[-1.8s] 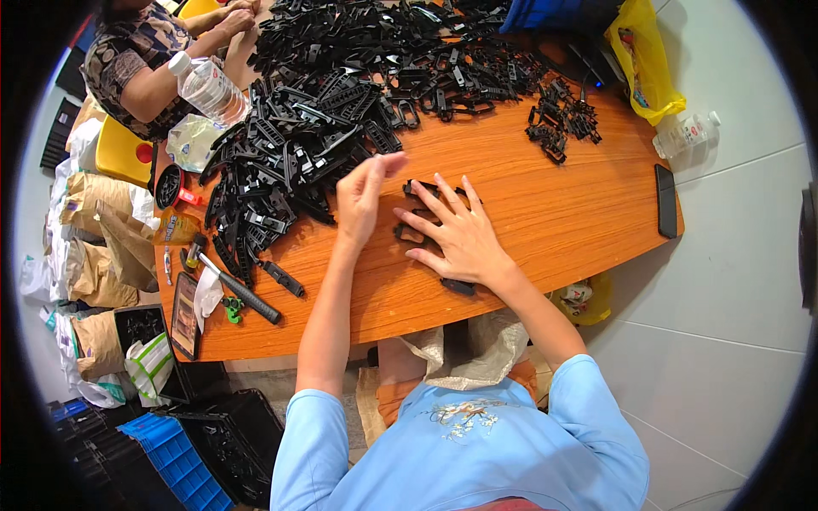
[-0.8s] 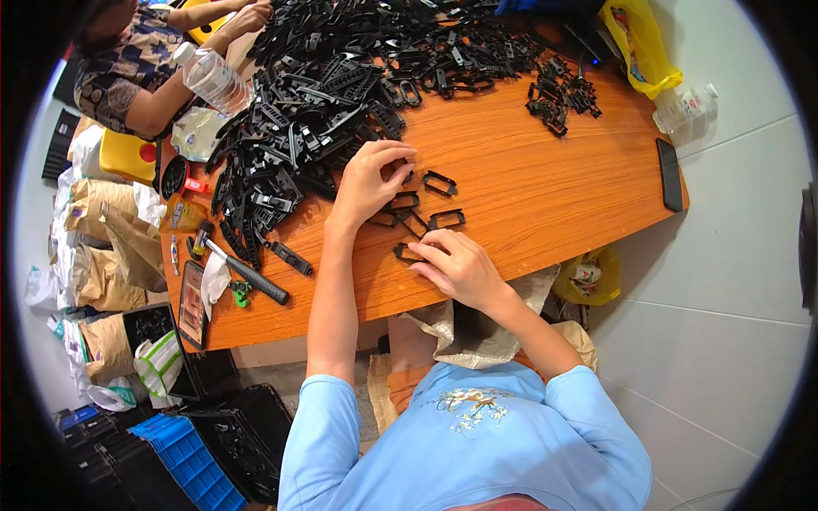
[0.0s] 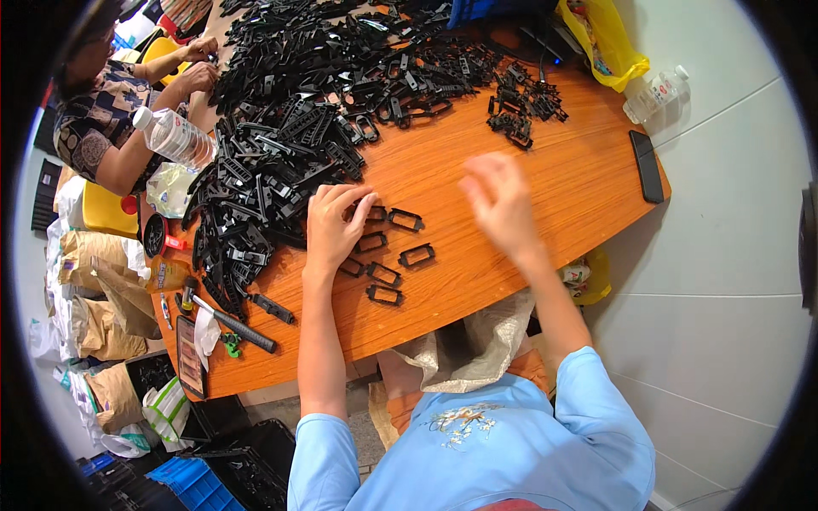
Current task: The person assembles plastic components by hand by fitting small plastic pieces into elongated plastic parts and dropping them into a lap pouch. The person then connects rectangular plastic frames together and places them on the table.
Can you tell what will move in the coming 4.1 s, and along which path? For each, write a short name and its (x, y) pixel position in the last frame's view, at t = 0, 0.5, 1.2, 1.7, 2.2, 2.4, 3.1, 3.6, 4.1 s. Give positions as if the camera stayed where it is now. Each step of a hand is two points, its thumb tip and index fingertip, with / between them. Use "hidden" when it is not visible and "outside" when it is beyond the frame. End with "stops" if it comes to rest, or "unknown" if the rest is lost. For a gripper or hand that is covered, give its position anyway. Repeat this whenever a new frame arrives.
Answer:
black rectangular plastic frame: hidden hidden (495, 214) (457, 270) (445, 276) stops
small black plastic insert: hidden hidden hidden (497, 192) (503, 192) (515, 198) (503, 238) (379, 202) (369, 208)
bunch of small black plastic pieces: (514, 128) (482, 157) (474, 190) stops
left hand: (371, 199)/(367, 192) (336, 179)/(345, 177) (329, 170)/(342, 172) (331, 172)/(342, 172) (333, 173)/(344, 175) (331, 174)/(341, 174) (335, 172)/(344, 174) stops
right hand: (463, 189)/(469, 171) (477, 174)/(477, 145) (498, 223)/(501, 211) (472, 278)/(472, 261) (504, 206)/(506, 168) (509, 215)/(513, 182) (508, 248)/(511, 244) (401, 214)/(396, 205) (387, 220)/(381, 212)

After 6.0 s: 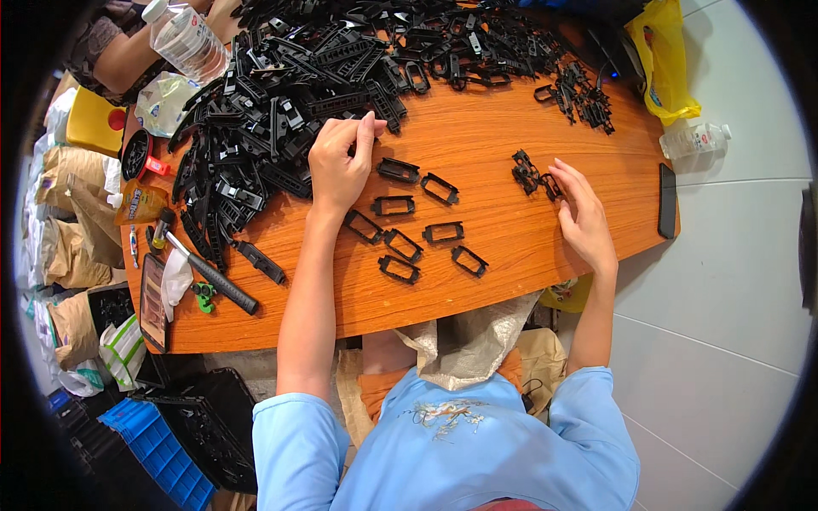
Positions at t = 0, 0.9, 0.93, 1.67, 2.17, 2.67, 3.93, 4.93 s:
black rectangular plastic frame: (440, 189) (440, 189) (440, 189) (438, 189) (472, 173) (472, 179) (451, 164) (450, 164)
small black plastic insert: (551, 187) (558, 216) (556, 221) (446, 179) (470, 168) (503, 188) (449, 160) (450, 161)
right hand: (566, 205)/(553, 170) (566, 221)/(557, 199) (564, 226)/(557, 203) (456, 195)/(458, 183) (471, 170)/(475, 169) (500, 186)/(501, 193) (465, 175)/(451, 161) (455, 179)/(452, 164)

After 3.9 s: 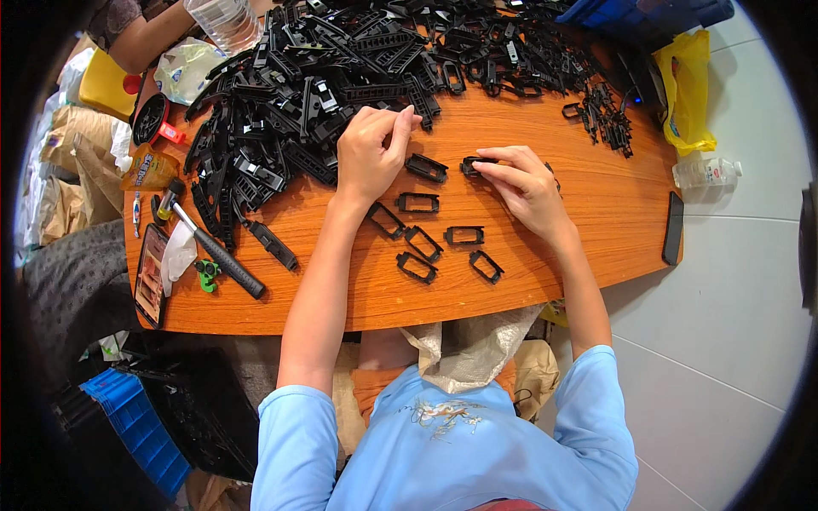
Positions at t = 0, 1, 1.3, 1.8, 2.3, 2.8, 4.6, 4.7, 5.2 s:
small black plastic insert: hidden hidden hidden (541, 172) (568, 145) (523, 211) (465, 230) (466, 231) hidden
right hand: (490, 180)/(479, 165) (480, 183)/(479, 168) (480, 186)/(479, 166) (545, 165)/(548, 164) (572, 149)/(574, 138) (537, 200)/(513, 192) (469, 245)/(469, 216) (475, 242)/(478, 217) (534, 175)/(543, 169)

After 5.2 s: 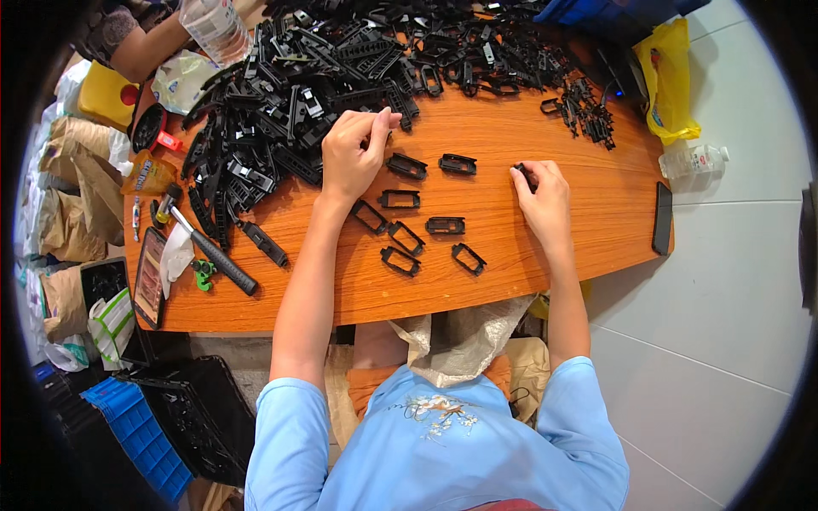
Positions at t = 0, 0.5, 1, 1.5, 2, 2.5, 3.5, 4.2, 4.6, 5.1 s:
small black plastic insert: (525, 176) (544, 238) (519, 299) (456, 307) (462, 248) (464, 247) hidden hidden hidden hidden
small black plastic insert: hidden (532, 242) (451, 311) (421, 308) (458, 291) (456, 291) (447, 287) (397, 252) stops
left hand: (388, 114)/(396, 118) (510, 256)/(515, 209) (450, 314)/(462, 302) (415, 308)/(427, 301) (450, 292)/(453, 282) (449, 292)/(454, 279) (439, 303)/(442, 278) (387, 280)/(381, 259) stops
right hand: (514, 170)/(523, 165) (553, 232)/(546, 217) (504, 305)/(513, 278) (458, 315)/(458, 302) (470, 261)/(472, 249) (465, 263)/(467, 249) (437, 301)/(448, 270) (406, 264)/(407, 242) (403, 266)/(406, 256) (402, 268)/(402, 252)

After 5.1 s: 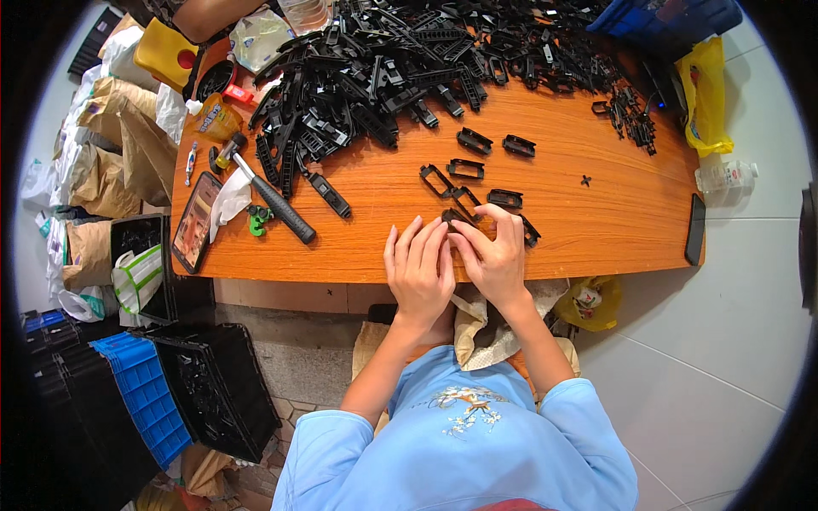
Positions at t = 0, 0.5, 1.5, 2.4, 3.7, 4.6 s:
small black plastic insert: hidden hidden hidden hidden (559, 164) (465, 172)
bunch of small black plastic pieces: (638, 130) (638, 130) (626, 109) (613, 128) (612, 147) (612, 147)
left hand: (442, 245)/(444, 225) (434, 243)/(439, 217) (527, 336)/(545, 332) (527, 335)/(544, 331) (532, 336)/(538, 331) (535, 341)/(540, 333)
right hand: (457, 238)/(461, 221) (473, 234)/(479, 213) (610, 116)/(632, 103) (594, 137)/(610, 118) (565, 171)/(569, 158) (474, 188)/(467, 173)

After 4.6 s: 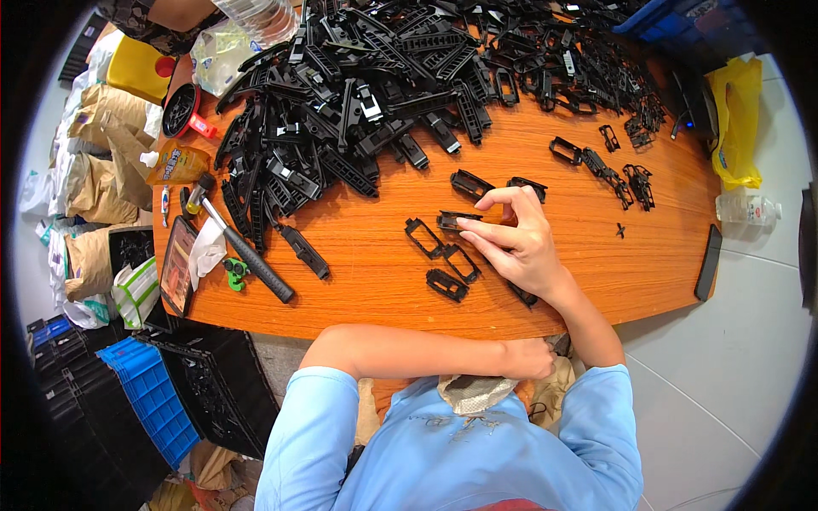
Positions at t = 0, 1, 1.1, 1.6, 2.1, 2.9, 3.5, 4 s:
small black plastic insert: (611, 176) (611, 176) (611, 176) (621, 174) (496, 222) (416, 227) stops
right hand: (470, 238)/(462, 223) (605, 164)/(611, 147) (634, 175)/(636, 155) (619, 178)/(624, 163) (501, 214)/(511, 211) (425, 226)/(440, 226) (426, 227)/(427, 219) (425, 228)/(427, 221)

